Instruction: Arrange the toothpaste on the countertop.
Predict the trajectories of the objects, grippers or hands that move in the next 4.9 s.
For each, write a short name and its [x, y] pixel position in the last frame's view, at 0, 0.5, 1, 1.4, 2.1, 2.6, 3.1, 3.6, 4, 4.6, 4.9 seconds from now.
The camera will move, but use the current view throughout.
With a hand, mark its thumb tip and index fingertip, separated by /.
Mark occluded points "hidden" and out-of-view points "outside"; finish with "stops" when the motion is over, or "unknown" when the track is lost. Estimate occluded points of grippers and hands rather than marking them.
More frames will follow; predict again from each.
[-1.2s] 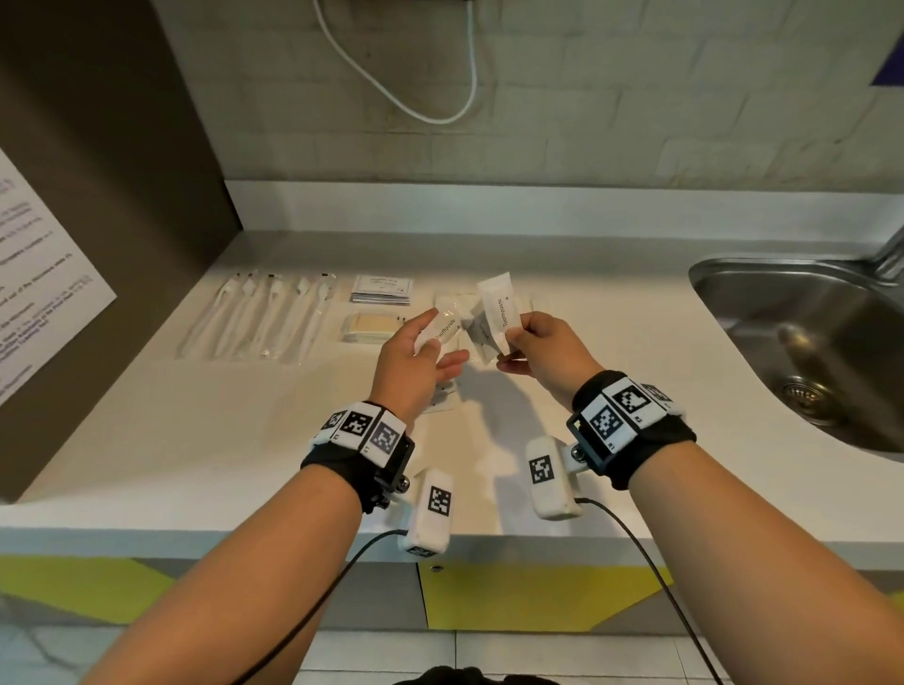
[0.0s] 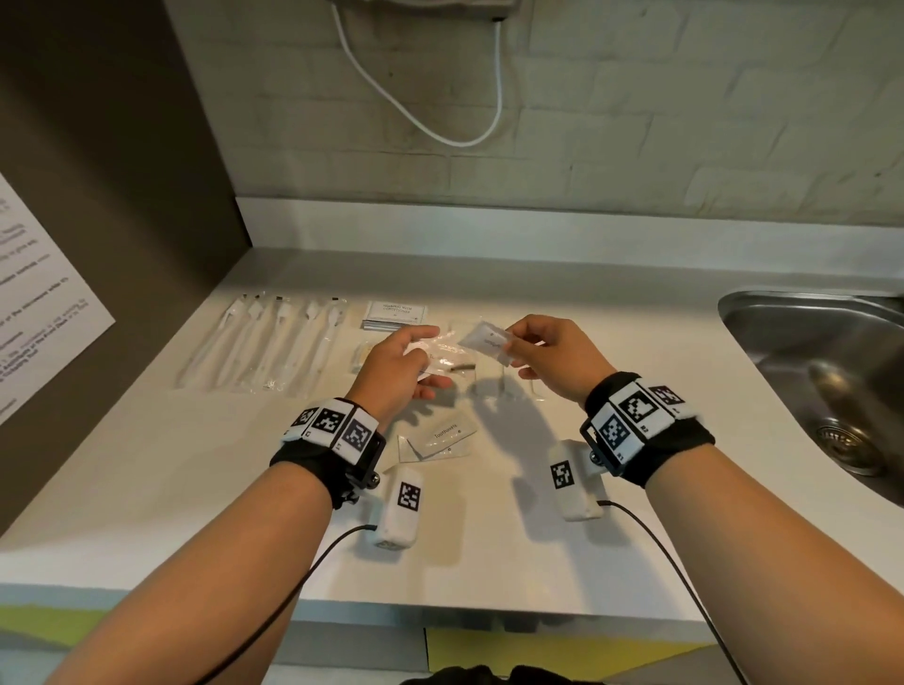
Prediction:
white toothpaste sachets in clear wrap: [442, 352] [437, 367] [415, 387] [371, 360] [373, 390] [394, 422] [438, 453] [444, 461] [455, 465] [457, 467] [462, 468]
white toothpaste sachet: [487, 340] [468, 374] [450, 396] [435, 436] [428, 451] [444, 473] hidden hidden hidden hidden hidden
white toothpaste sachet: [436, 442] [436, 442] [436, 442] [436, 442] [416, 451] [431, 485] hidden hidden hidden hidden hidden
left hand: [420, 361]/[440, 328] [410, 365]/[439, 344] [434, 397]/[442, 376] [367, 368]/[365, 344] [365, 400]/[361, 378] [383, 431]/[383, 397] [439, 436]/[437, 446] [439, 467]/[442, 464] [448, 484]/[448, 449] [447, 485]/[440, 463] [453, 488]/[443, 463]
right hand: [509, 343]/[502, 347] [479, 362]/[478, 342] [421, 368]/[421, 344] [445, 434]/[435, 429] [421, 468]/[440, 468] [465, 494]/[439, 452] [460, 480]/[454, 411] [461, 478]/[471, 465] [458, 489]/[465, 462] [479, 484]/[469, 468] [487, 478]/[482, 477]

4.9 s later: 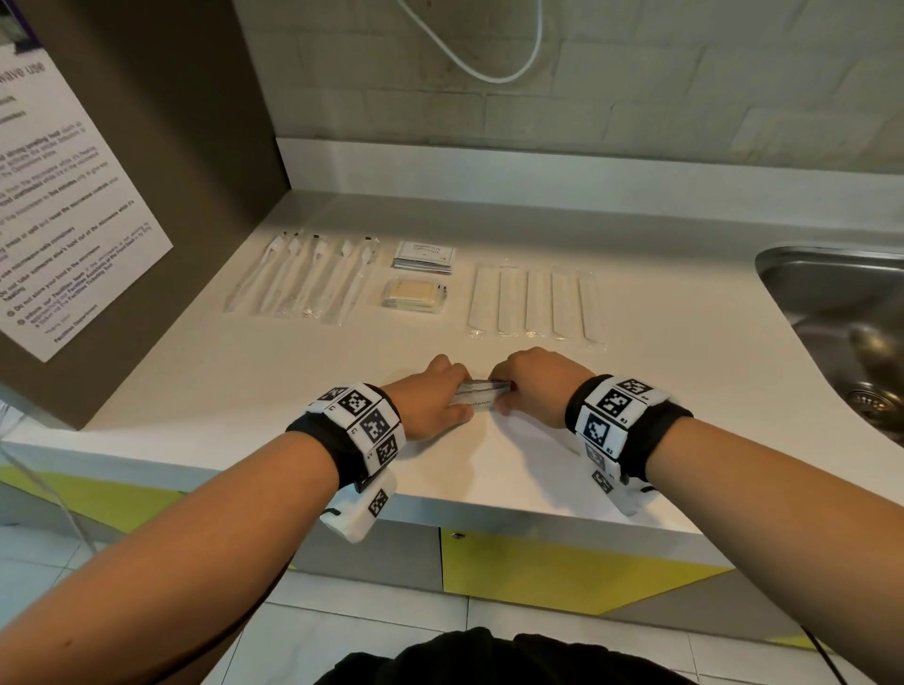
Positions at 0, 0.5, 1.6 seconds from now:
white toothpaste sachets in clear wrap: [480, 391] [478, 375] [491, 347]
left hand: [471, 408]/[463, 388] [484, 394]/[471, 378] [506, 350]/[491, 346]
right hand: [503, 400]/[499, 401] [506, 387]/[502, 384] [498, 360]/[490, 346]

